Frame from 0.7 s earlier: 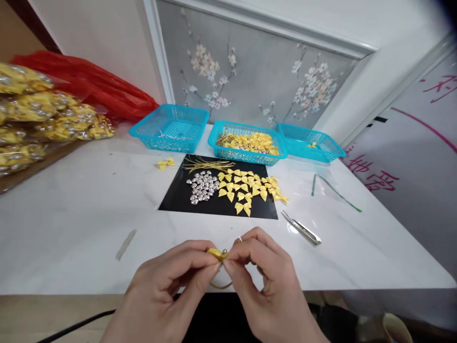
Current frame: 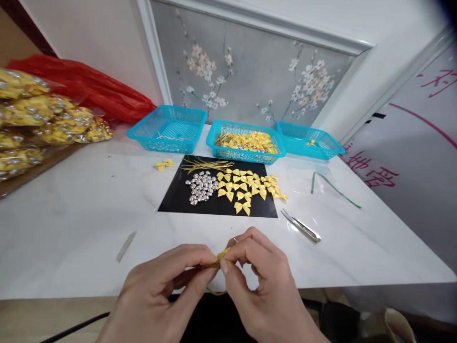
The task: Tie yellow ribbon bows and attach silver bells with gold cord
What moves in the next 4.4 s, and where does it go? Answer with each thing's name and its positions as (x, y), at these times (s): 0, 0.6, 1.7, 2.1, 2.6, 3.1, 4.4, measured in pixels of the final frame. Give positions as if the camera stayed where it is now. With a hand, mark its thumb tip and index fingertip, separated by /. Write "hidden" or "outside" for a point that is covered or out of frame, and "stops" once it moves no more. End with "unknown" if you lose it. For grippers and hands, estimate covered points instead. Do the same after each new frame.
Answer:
yellow ribbon bow with silver bell and gold cord: (222, 255) (219, 258) (215, 253) (215, 254) (215, 252) (213, 250) (215, 244)
left hand: (210, 270)/(212, 263) (208, 262)/(216, 268) (209, 259)/(210, 264) (208, 260)/(210, 262) (207, 257)/(213, 261) (208, 256)/(211, 260) (211, 251)/(208, 257)
right hand: (232, 268)/(225, 274) (234, 268)/(224, 278) (228, 259)/(215, 265) (229, 262)/(219, 273) (228, 257)/(218, 267) (233, 261)/(215, 270) (191, 304)/(177, 326)

